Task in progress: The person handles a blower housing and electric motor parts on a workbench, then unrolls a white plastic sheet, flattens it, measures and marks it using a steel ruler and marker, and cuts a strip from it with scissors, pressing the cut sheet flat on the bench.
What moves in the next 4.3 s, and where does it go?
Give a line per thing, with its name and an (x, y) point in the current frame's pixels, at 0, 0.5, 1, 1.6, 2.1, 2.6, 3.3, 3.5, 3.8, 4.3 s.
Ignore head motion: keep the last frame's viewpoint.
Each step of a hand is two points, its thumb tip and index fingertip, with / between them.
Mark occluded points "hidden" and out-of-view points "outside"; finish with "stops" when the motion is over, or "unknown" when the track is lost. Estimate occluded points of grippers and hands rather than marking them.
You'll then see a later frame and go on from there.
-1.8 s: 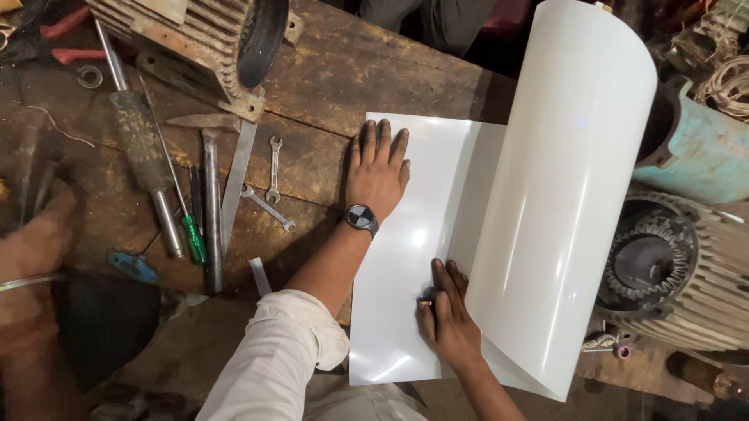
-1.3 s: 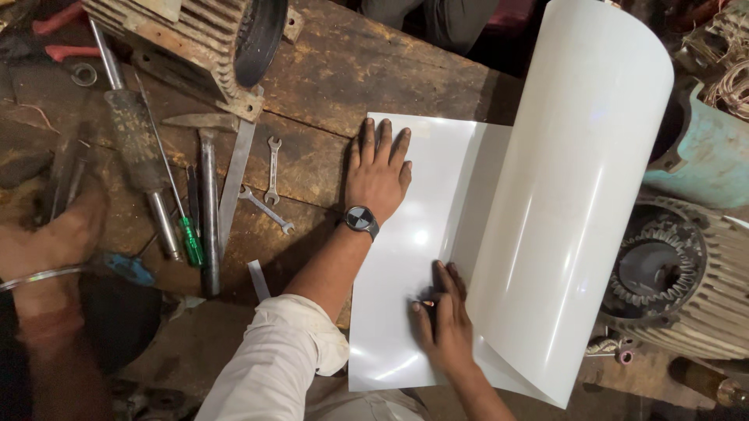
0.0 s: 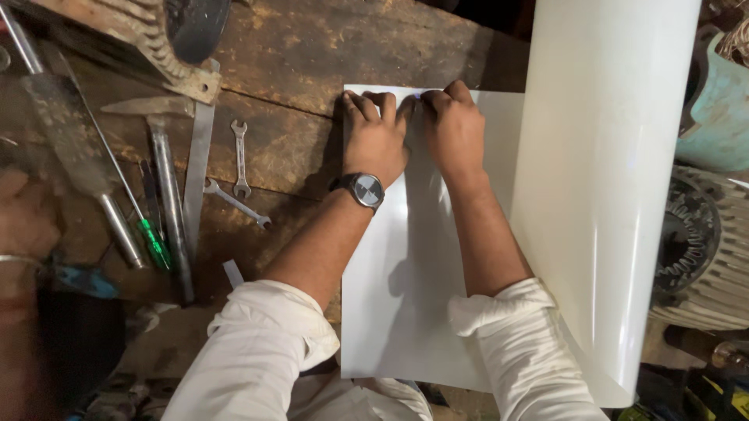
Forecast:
white plastic sheet roll: (521, 216) (484, 207) (498, 199) (494, 198) (495, 198) (492, 200) (485, 200) (483, 200) (486, 182) (484, 180)
black marker pen: (424, 103) (432, 289) (419, 270) (419, 270) (420, 269) (429, 255) (408, 218) (418, 247) (420, 295) (422, 286)
small translucent template strip: (392, 99) (390, 169) (375, 204) (375, 215) (376, 213) (374, 211) (371, 209) (368, 211) (378, 188) (369, 286)
left hand: (400, 143)/(405, 93) (383, 192)/(381, 156) (380, 235)/(369, 201) (379, 248)/(366, 212) (379, 248)/(366, 211) (380, 245)/(379, 206) (382, 245)/(389, 203) (381, 245)/(389, 206) (376, 219)/(384, 181) (368, 322)/(364, 287)
right hand: (424, 109)/(425, 101) (428, 282)/(427, 269) (413, 268)/(413, 255) (413, 266)/(413, 253) (413, 266)/(414, 253) (422, 250)/(424, 241) (407, 223)/(408, 215) (418, 248)/(419, 239) (418, 295)/(416, 284) (419, 287)/(419, 277)

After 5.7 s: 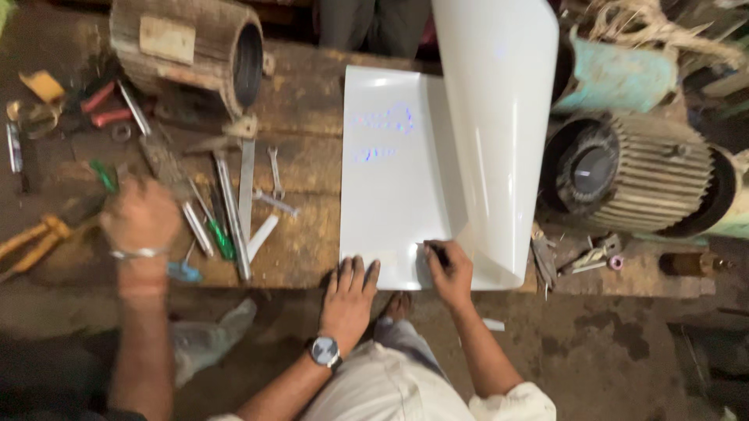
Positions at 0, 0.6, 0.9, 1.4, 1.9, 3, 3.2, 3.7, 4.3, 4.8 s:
white plastic sheet roll: (451, 154) (449, 170) (449, 172) (448, 172) (445, 181) (444, 184) (446, 178) (449, 157) stops
black marker pen: (438, 251) (434, 250) (433, 250) (434, 251) (422, 259) (415, 260) (440, 256) stops
small translucent template strip: hidden (373, 260) (374, 260) (374, 258) (378, 258) (374, 258) (352, 260) (310, 256) hidden hidden
left hand: (369, 292)/(373, 260) (381, 298)/(375, 263) (380, 297)/(375, 262) (381, 295)/(375, 261) (373, 277)/(389, 251) (374, 283)/(388, 251) (374, 298)/(374, 258) (352, 282)/(332, 250) (284, 254)/(277, 241) (244, 170)/(236, 169)
right hand: (429, 249)/(430, 243) (428, 249)/(429, 243) (428, 249)/(430, 243) (428, 250)/(428, 244) (415, 261)/(414, 251) (415, 263)/(415, 255) (431, 256)/(432, 249) (433, 257)/(435, 251) (435, 256)/(436, 252) (441, 254)/(439, 255)

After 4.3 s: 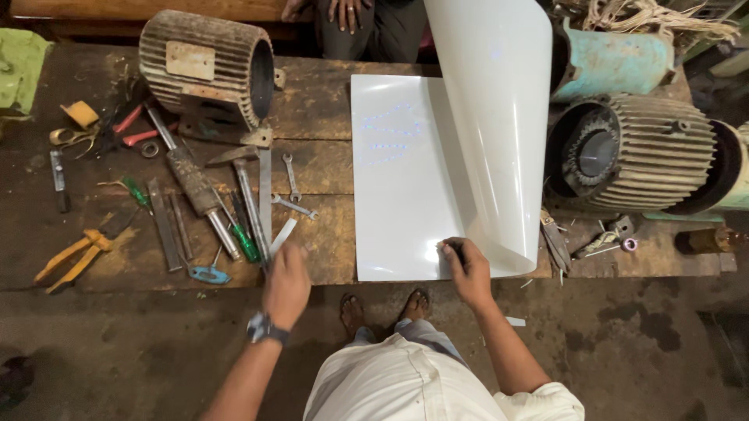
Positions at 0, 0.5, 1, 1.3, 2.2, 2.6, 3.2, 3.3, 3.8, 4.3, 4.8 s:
steel ruler: (264, 199) (264, 199) (264, 199) (264, 199) (262, 202) (259, 205) (266, 208) (267, 211) (278, 247) (385, 228) (403, 218)
black marker pen: (453, 248) (452, 248) (450, 249) (451, 249) (452, 246) (450, 248) (450, 249) (449, 250) (449, 251) (440, 250) (432, 258)
left hand: (304, 253)/(297, 242) (262, 177)/(254, 177) (272, 184)/(262, 184) (282, 189)/(259, 183) (287, 182)/(259, 188) (282, 175)/(257, 192) (268, 177)/(257, 200) (268, 184)/(259, 206) (285, 245)/(275, 256) (392, 233)/(376, 225) (394, 237)/(385, 183)
right hand: (447, 248)/(449, 244) (453, 246)/(452, 247) (453, 246)/(451, 248) (454, 246)/(452, 248) (456, 244)/(454, 246) (455, 245)/(454, 247) (454, 244)/(452, 247) (454, 245)/(452, 247) (454, 247)/(453, 249) (439, 251)/(443, 248) (425, 267)/(435, 257)

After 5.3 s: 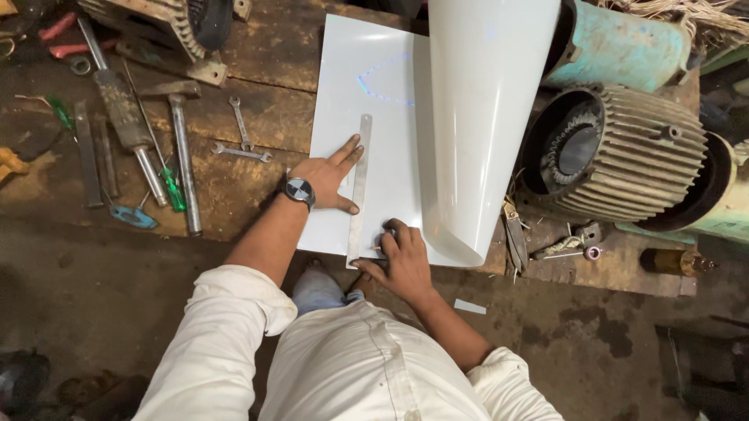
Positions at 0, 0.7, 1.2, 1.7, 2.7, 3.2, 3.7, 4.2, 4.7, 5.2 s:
black marker pen: (382, 244) (382, 247) (379, 247) (380, 247) (380, 247) (380, 247) (377, 218) (371, 256) (380, 140) (388, 185)
right hand: (357, 263)/(384, 243) (357, 266)/(385, 245) (357, 266)/(385, 247) (357, 265)/(385, 247) (356, 266)/(385, 247) (363, 261)/(384, 246) (375, 221)/(374, 212) (378, 265)/(370, 251) (376, 142)/(376, 134) (386, 184)/(387, 174)

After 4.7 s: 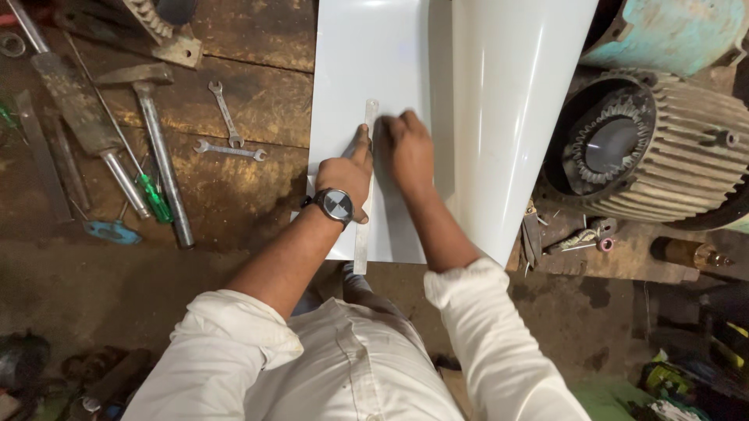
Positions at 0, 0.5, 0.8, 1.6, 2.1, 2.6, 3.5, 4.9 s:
steel ruler: (366, 187) (366, 188) (355, 171) (357, 112) (357, 108) (356, 108) (358, 110) (284, 89)
black marker pen: (387, 129) (398, 180) (381, 194) (362, 219) (361, 217) (385, 205) (368, 108) (379, 207)
left hand: (358, 226)/(362, 148) (360, 225)/(362, 142) (353, 207)/(347, 118) (348, 149)/(344, 58) (348, 152)/(343, 58) (348, 155)/(346, 58) (350, 105)/(355, 58) (350, 163)/(346, 158)
right hand: (383, 131)/(383, 121) (395, 180)/(396, 169) (383, 192)/(387, 172) (364, 222)/(368, 216) (364, 222)/(368, 217) (383, 201)/(381, 192) (373, 109)/(369, 96) (373, 205)/(373, 198)

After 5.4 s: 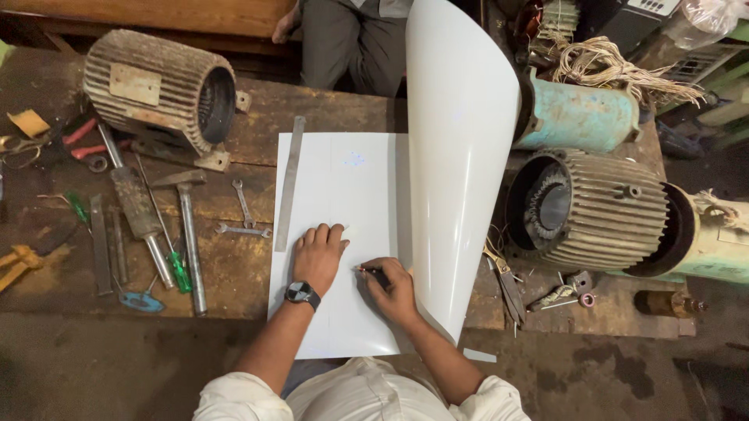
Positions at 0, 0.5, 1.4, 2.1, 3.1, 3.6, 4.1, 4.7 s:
left hand: (348, 243)/(339, 230) (345, 243)/(339, 236) (336, 266)/(341, 239) stops
right hand: (368, 275)/(367, 267) (383, 271)/(373, 278) (367, 269)/(368, 261) stops

